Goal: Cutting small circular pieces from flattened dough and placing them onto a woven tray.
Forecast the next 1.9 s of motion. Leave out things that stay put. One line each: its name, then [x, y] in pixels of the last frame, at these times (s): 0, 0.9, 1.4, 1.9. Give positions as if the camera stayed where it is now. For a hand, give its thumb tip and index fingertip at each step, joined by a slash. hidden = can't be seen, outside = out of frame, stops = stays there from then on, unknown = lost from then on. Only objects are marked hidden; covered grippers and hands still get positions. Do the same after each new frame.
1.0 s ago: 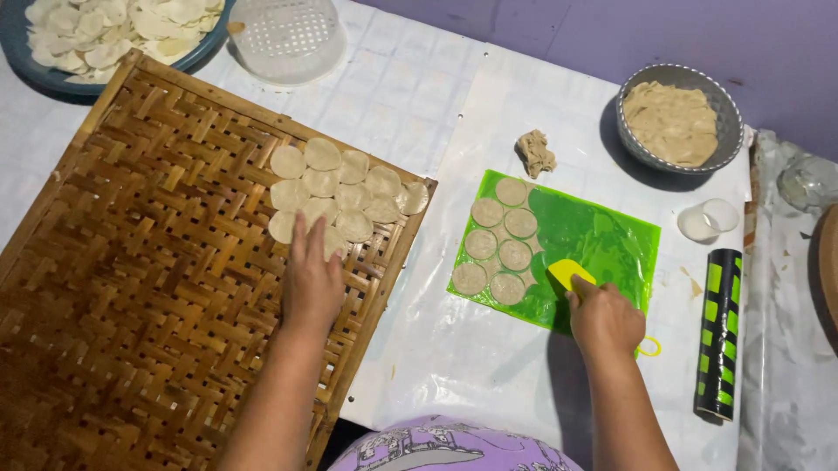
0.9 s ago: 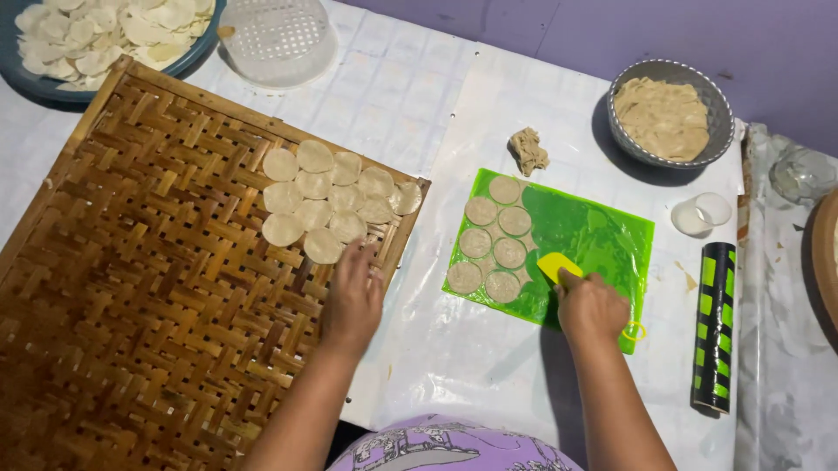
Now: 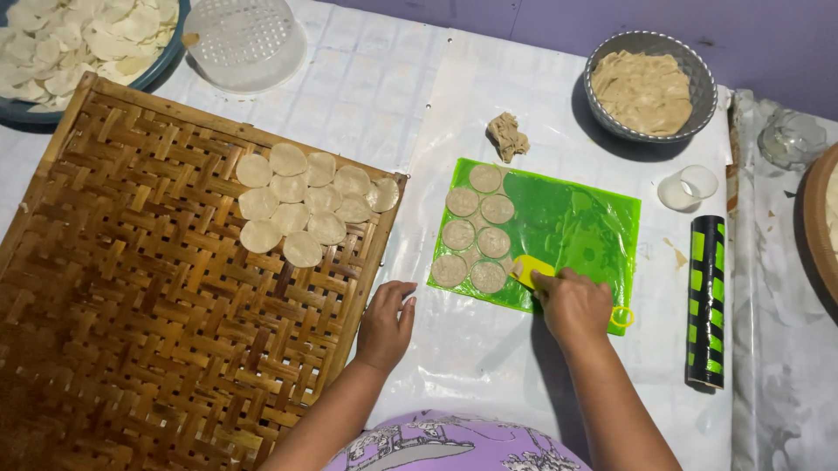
yellow plastic spatula: [536, 272] [519, 181] [509, 131] [548, 212]
right hand: [544, 295]/[533, 282] [526, 195]/[528, 182] [512, 156]/[510, 140] [556, 231]/[555, 218]

